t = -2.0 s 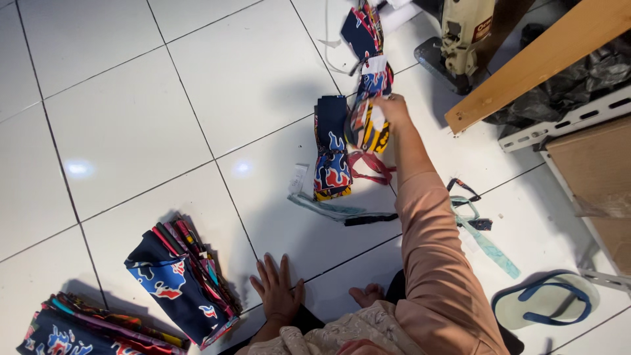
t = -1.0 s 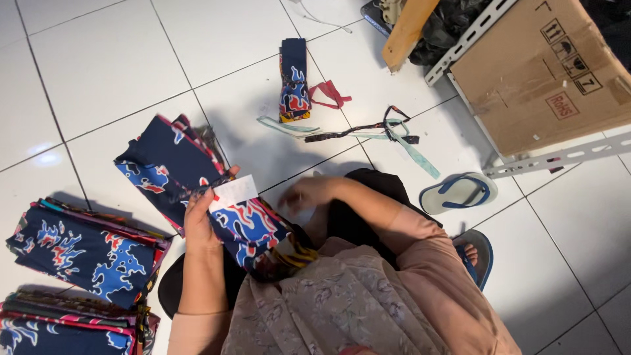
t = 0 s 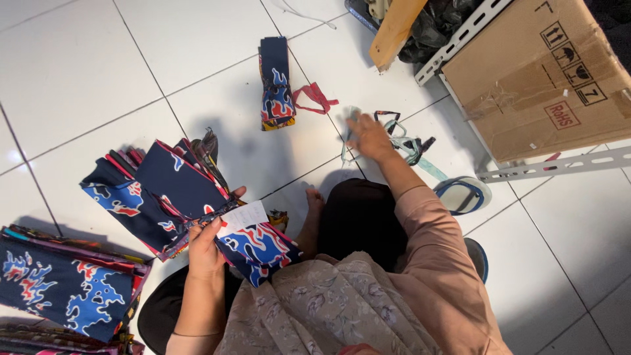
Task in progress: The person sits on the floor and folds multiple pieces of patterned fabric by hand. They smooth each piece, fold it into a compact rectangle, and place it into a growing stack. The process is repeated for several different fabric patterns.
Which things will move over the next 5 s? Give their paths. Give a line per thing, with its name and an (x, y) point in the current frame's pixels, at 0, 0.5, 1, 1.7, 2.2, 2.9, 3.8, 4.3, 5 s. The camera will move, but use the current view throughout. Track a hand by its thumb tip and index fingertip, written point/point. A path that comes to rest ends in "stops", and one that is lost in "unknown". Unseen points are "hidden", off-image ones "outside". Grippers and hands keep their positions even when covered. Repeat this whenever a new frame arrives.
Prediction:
long bundle of patterned fabric strips: (217, 215) (217, 217) (230, 203) (244, 184) (242, 182) stops
navy fabric piece with red flames: hidden hidden (246, 215) (246, 184) (246, 184) (248, 182) (250, 177) (251, 182) (243, 180)
mint green fabric tie: (346, 150) (334, 130) stops
dark fabric tie with white tag: (237, 216) (217, 223) (219, 205) (232, 191) (240, 185) (243, 175) (252, 158) (255, 151) (255, 151)
left hand: (219, 221)/(224, 198) (210, 221)/(222, 196) (212, 187)/(219, 183) (248, 205)/(234, 189) (224, 176)/(234, 177) (245, 187)/(241, 186) (190, 185)/(202, 192) (237, 183)/(228, 173) (245, 192)/(251, 192)
right hand: (352, 146)/(353, 120) (277, 143)/(276, 133) (258, 226)/(255, 213) (249, 180)/(248, 176) (256, 178)/(251, 175) (259, 149)/(250, 158) (277, 141)/(274, 130) (232, 162)/(236, 155) (234, 155)/(233, 141)

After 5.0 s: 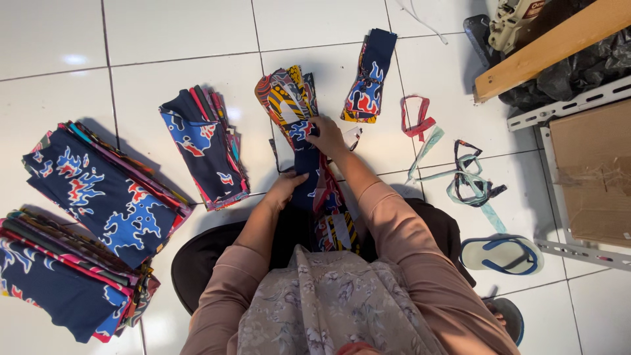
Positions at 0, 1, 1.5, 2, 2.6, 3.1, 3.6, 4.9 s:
long bundle of patterned fabric strips: (311, 163) (311, 163) (312, 162) (308, 155) (321, 162) (321, 162) (314, 140) (394, 124)
small folded bundle of patterned fabric: (370, 77) (370, 77) (370, 77) (370, 77) (377, 83) (316, 195) (203, 308) (249, 302)
navy fabric piece with red flames: (309, 163) (307, 164) (464, 173) (471, 202) stops
left hand: (307, 175)/(310, 177) (304, 169)/(300, 161) (302, 167)/(300, 157) (311, 193)/(299, 193) (305, 181)/(303, 174) (255, 168)/(285, 172) (168, 267)/(182, 253) (218, 212)/(254, 198)
right hand: (309, 135)/(314, 122) (318, 139)/(311, 137) (494, 159)/(504, 150) (374, 166)/(374, 157) (360, 106)/(359, 101) (338, 199)/(330, 195) (302, 190)/(298, 163) (260, 226)/(267, 225)

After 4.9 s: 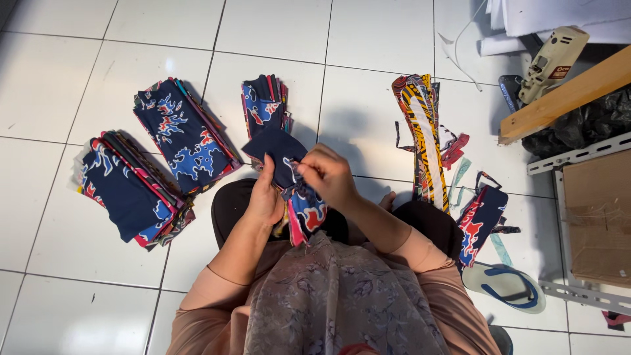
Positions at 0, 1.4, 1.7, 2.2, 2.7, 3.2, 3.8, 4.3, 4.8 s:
small folded bundle of patterned fabric: (291, 182) (301, 171) (304, 180) (367, 167) (623, 293) (432, 208) (244, 226) (241, 229) (258, 227)
navy fabric piece with blue flames: hidden hidden hidden hidden hidden hidden (244, 227) (241, 230) (292, 178)
left hand: (265, 155)/(295, 156) (308, 198)/(309, 178) (307, 207)/(315, 187) (293, 195)/(301, 178) (469, 228)/(494, 203) (361, 231)/(373, 216) (211, 244)/(205, 230) (216, 243)/(212, 243) (272, 204)/(274, 186)
right hand: (298, 169)/(303, 171) (307, 175)/(310, 137) (314, 173)/(327, 119) (390, 154)/(402, 133) outside (486, 188)/(509, 177) (275, 204)/(277, 188) (256, 230)/(255, 206) (311, 175)/(310, 162)

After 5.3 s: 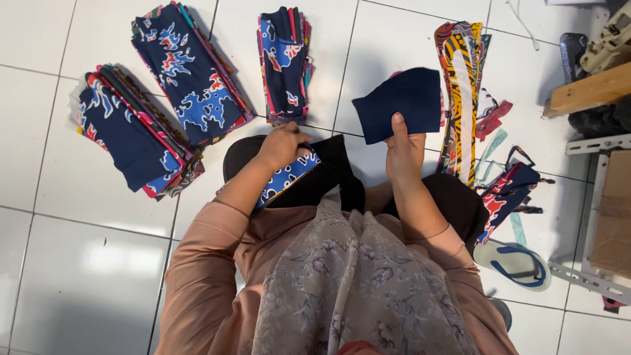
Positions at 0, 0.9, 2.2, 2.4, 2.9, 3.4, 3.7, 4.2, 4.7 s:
small folded bundle of patterned fabric: (286, 177) (286, 177) (286, 177) (269, 174) (264, 176) (276, 174) (273, 177) (256, 183) (278, 166)
navy fabric piece with blue flames: (397, 105) (276, 180) (508, 211) (514, 199) (504, 192) stops
yellow and black patterned fabric strip: hidden hidden (295, 172) (270, 174) (266, 177) (279, 176) (276, 180) (271, 212) (312, 195)
left hand: (306, 153)/(307, 142) (288, 152)/(291, 150) (293, 141)/(296, 130) (250, 170)/(247, 155) (241, 192)/(228, 177) (254, 196)/(243, 175) (247, 198)/(245, 183) (263, 227)/(271, 214) (221, 178)/(219, 170)
right hand: (398, 115)/(391, 116) (298, 161)/(310, 125) (511, 203)/(545, 201) (503, 193)/(529, 187) (325, 142)/(322, 136) (314, 159)/(310, 134) (311, 163)/(302, 146) (308, 179)/(300, 175) (407, 207)/(405, 181)

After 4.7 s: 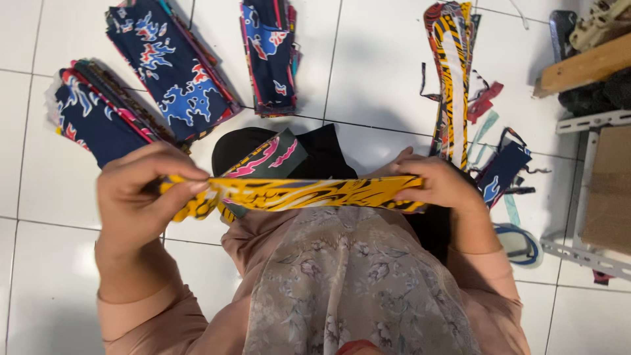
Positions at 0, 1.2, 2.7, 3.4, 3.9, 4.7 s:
small folded bundle of patterned fabric: (261, 166) (256, 172) (251, 168) (285, 162) (290, 157) (290, 157)
yellow and black patterned fabric strip: (301, 192) (408, 190) (408, 190) (420, 197) (422, 199) (432, 202)
left hand: (202, 182)/(198, 173) (245, 181)/(251, 180) (203, 175)/(199, 177) (231, 166)/(222, 168) (364, 155)/(361, 142) (369, 157)/(366, 152)
right hand: (401, 198)/(398, 171) (252, 197)/(263, 180) (279, 176)/(270, 156) (411, 182)/(419, 176) (404, 179)/(411, 181) (398, 179)/(403, 171)

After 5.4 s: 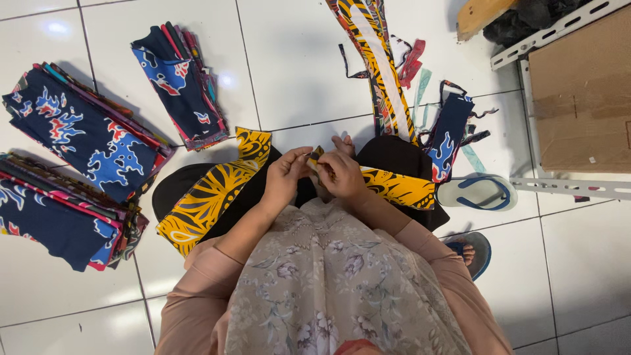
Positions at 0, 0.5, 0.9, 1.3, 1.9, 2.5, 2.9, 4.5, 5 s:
small folded bundle of patterned fabric: (212, 195) (212, 195) (212, 195) (212, 195) (212, 195) (212, 195) (212, 195) (191, 205) (194, 210)
yellow and black patterned fabric strip: (377, 183) (376, 183) (375, 183) (376, 184) (375, 184) (375, 184) (375, 184) (488, 226) (358, 199)
left hand: (303, 159)/(311, 151) (312, 172)/(305, 141) (316, 172)/(313, 141) (312, 167)/(300, 134) (313, 169)/(305, 138) (309, 166)/(304, 152) (310, 167)/(305, 154) (259, 160)/(240, 157) (260, 139)/(253, 140)
right hand: (318, 168)/(321, 162) (321, 164)/(322, 161) (321, 166)/(324, 163) (325, 163)/(321, 161) (321, 167)/(318, 168) (321, 169)/(316, 169) (320, 170)/(317, 171) (540, 172)/(531, 165) (351, 168)/(348, 165)

